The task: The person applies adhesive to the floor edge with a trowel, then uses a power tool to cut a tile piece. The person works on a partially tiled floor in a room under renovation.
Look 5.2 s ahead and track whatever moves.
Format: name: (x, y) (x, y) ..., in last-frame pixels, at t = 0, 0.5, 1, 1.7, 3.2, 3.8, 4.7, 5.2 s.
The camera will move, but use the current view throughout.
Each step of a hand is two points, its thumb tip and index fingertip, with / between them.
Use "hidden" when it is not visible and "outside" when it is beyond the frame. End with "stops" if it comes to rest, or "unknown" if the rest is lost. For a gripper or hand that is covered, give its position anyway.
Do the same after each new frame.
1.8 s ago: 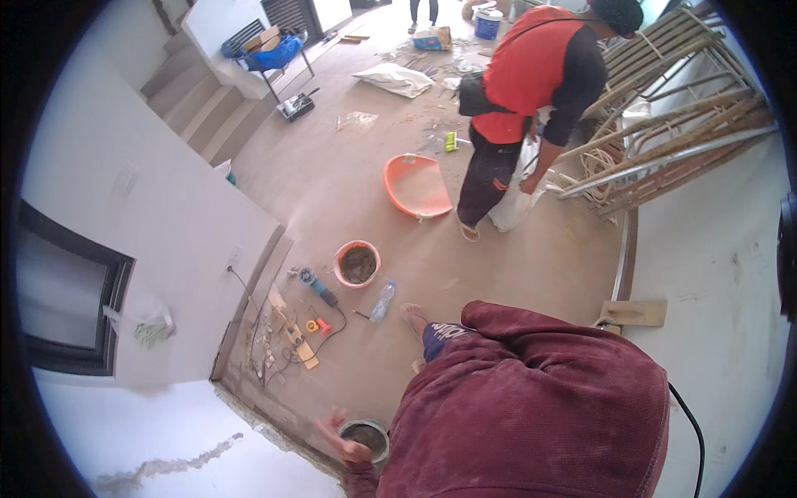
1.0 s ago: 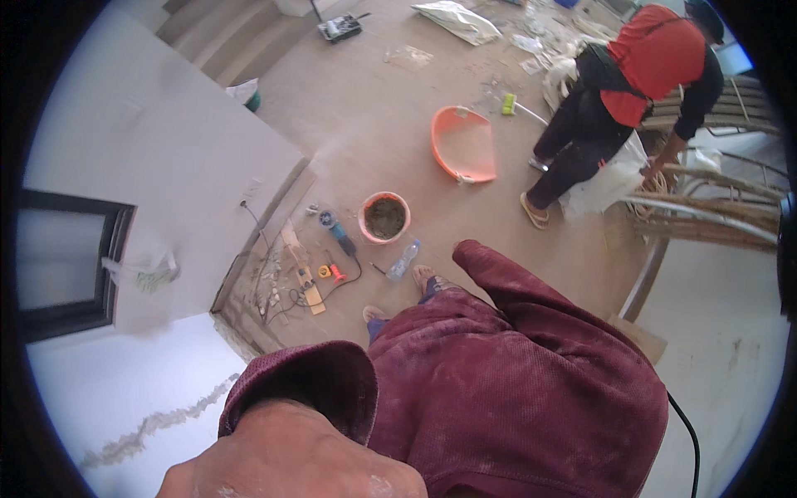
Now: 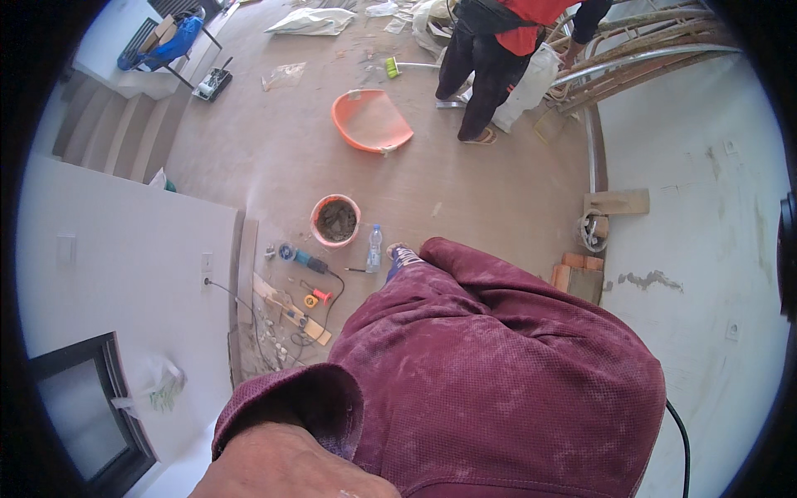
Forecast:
small rectangular beige tile piece: hidden hidden hidden (275, 313) (275, 313) (275, 313) (277, 359) (277, 377)
right hand: (422, 264)/(422, 260) (422, 257)/(422, 257) (410, 218)/(412, 218) (386, 262)/(386, 260) (335, 388)/(337, 378) (304, 294)/(301, 291) (274, 349)/(273, 352) (277, 365)/(268, 370)

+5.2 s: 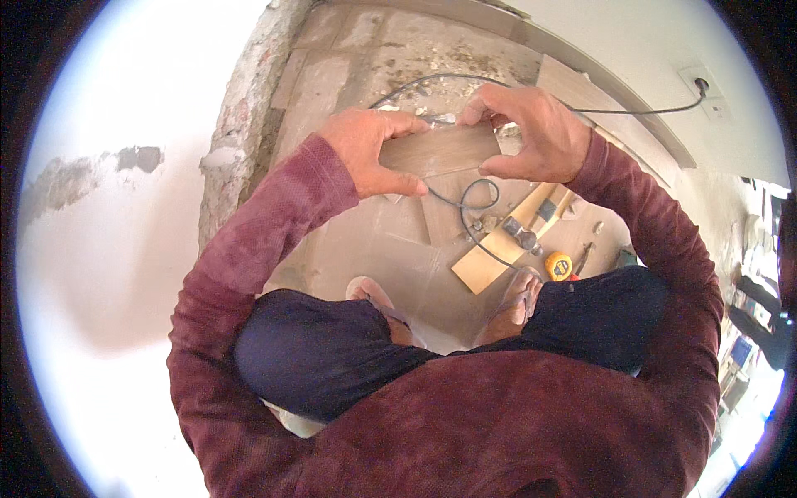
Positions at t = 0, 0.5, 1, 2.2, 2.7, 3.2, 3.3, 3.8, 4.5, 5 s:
small rectangular beige tile piece: (438, 151) (272, 142) (273, 128) (272, 135) (271, 136) (269, 137) (272, 132) (274, 125) (269, 135) (267, 136)
hammer with taped wooden handle: (545, 212) (545, 212) (545, 212) (545, 212) (545, 212) (545, 212) (545, 212) (545, 212) (553, 202) (478, 117)
left hand: (426, 193)/(419, 134) (278, 163)/(255, 150) (281, 148)/(271, 132) (326, 163)/(286, 150) (321, 136)/(283, 130) (318, 143)/(282, 129) (312, 140)/(278, 127) (302, 139)/(275, 127) (312, 139)/(278, 130) (313, 138)/(280, 130)
right hand: (489, 171)/(470, 121) (578, 217)/(574, 194) (575, 223)/(572, 204) (573, 238)/(570, 228) (566, 237)/(563, 227) (564, 235)/(561, 221) (569, 235)/(565, 218) (586, 137)/(587, 135) (530, 247)/(537, 224) (522, 185)/(530, 159)

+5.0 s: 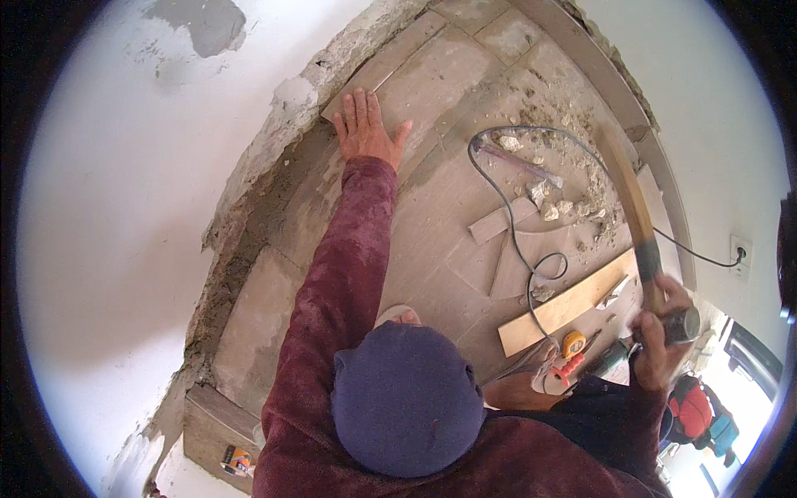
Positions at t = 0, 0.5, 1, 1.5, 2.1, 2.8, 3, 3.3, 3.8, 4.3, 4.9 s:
hammer with taped wooden handle: (644, 243) (441, 116) (430, 123) (427, 131) (445, 125) (409, 144) (416, 139) (421, 137) (408, 142) (408, 142) (401, 152)
left hand: (404, 123)/(367, 92) (408, 130)/(366, 94) (394, 143)/(364, 96) (389, 143)/(362, 101) (384, 134)/(344, 102) (381, 151)/(348, 112) (381, 151)/(348, 111) (358, 148)/(332, 115) (360, 145)/(332, 116) (356, 145)/(331, 117) (352, 146)/(331, 117)
right hand: (642, 311)/(651, 290) (477, 190)/(482, 164) (448, 195)/(459, 174) (449, 204)/(460, 183) (473, 194)/(473, 157) (446, 202)/(442, 167) (449, 198)/(445, 165) (460, 196)/(454, 168) (441, 206)/(447, 186) (441, 205)/(446, 182) (435, 213)/(441, 188)

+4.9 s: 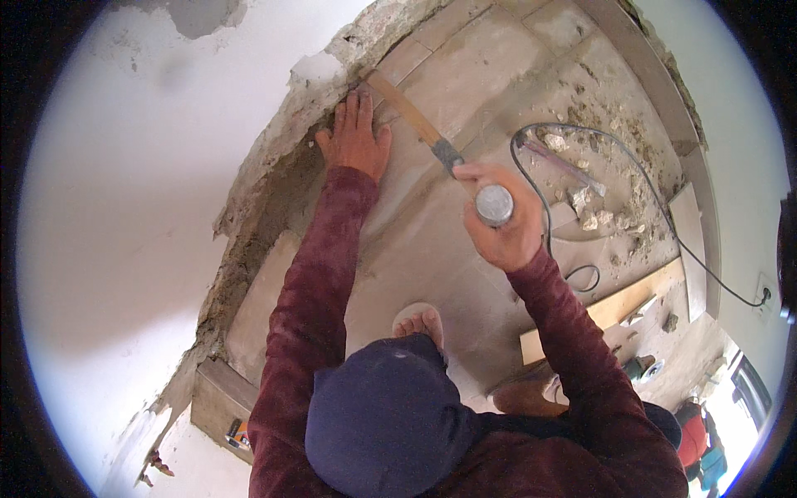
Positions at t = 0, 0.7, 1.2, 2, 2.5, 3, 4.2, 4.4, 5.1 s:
hammer with taped wooden handle: (437, 143) (447, 140) (460, 118) (483, 124) (517, 135) (509, 149) (451, 153) (422, 190) (686, 277)
left hand: (384, 128)/(362, 95) (389, 128)/(370, 95) (413, 103)/(390, 68) (411, 95)/(400, 60) (414, 86)/(401, 51) (385, 129)/(355, 112) (359, 125)/(364, 108) (355, 166)/(368, 155) (518, 231)/(519, 209)
right hand: (469, 214)/(479, 188) (478, 213)/(488, 186) (481, 193)/(494, 170) (500, 204)/(517, 189) (537, 216)/(554, 210) (531, 227)/(543, 221) (480, 236)/(488, 222) (473, 271)/(472, 255) (694, 349)/(699, 332)

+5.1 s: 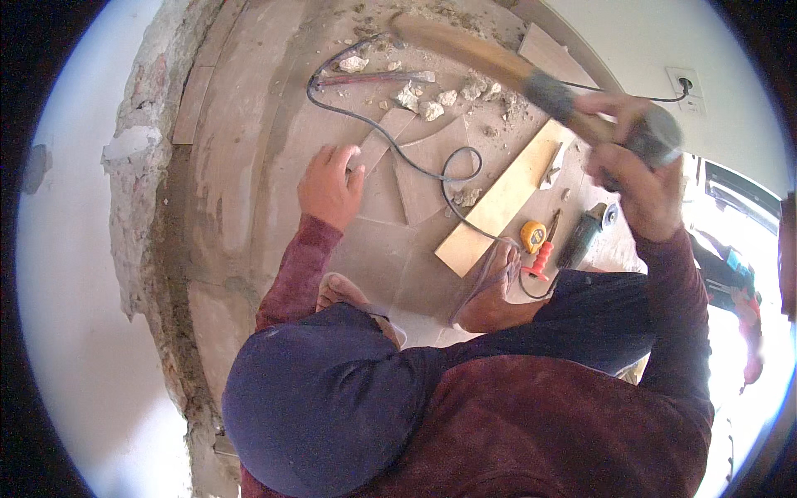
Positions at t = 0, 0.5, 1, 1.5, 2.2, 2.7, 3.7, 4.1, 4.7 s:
hammer with taped wooden handle: (536, 87) (567, 162) (561, 162) (525, 176) (446, 212) (304, 225) (248, 193) (254, 174) (417, 153)
rusty metal chisel: (375, 78) (386, 80) (389, 75) (216, 202) (177, 188) (168, 182) (168, 176) (165, 177) (341, 184)
left hand: (365, 162)/(354, 142) (364, 83)/(366, 76) (379, 75)/(375, 61) (219, 184)/(225, 175) (170, 185)/(181, 176) (160, 174)/(168, 172) (161, 170)/(167, 170) (158, 172)/(165, 172) (354, 213)/(332, 174)
right hand: (605, 155)/(599, 134) (617, 225)/(622, 209) (614, 220)/(616, 203) (593, 226)/(600, 208) (525, 253)/(522, 232) (393, 266)/(383, 256) (309, 222)/(301, 219) (315, 215)/(304, 213) (479, 222)/(478, 204)

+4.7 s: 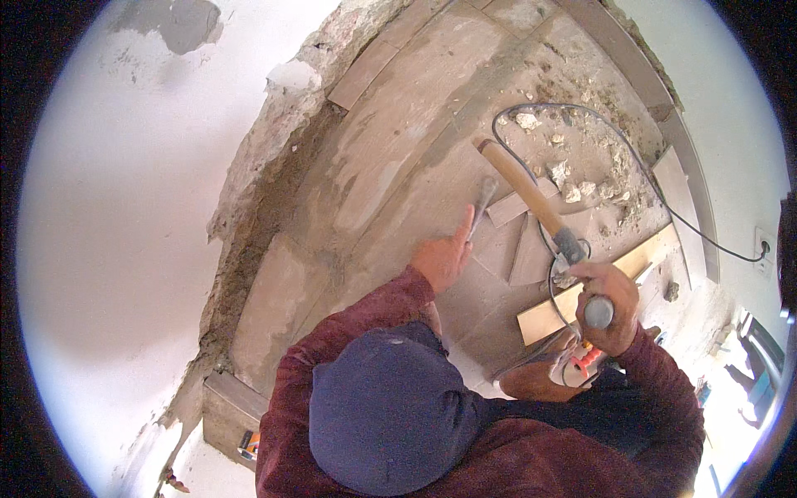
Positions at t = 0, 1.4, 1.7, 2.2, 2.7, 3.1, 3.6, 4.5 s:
hammer with taped wooden handle: (558, 232) (534, 291) (568, 268) (488, 46) (480, 44) (478, 44) (478, 40) (485, 42)
left hand: (466, 249)/(463, 205) (431, 47)/(409, 26) (427, 38)/(416, 23) (421, 40)/(416, 28) stops
right hand: (579, 311)/(587, 298) (537, 378)/(545, 355) (572, 340)/(590, 327) (505, 107)/(509, 77) (496, 98)/(499, 73) (498, 95)/(495, 72) (499, 94)/(496, 70) (507, 85)/(507, 65)

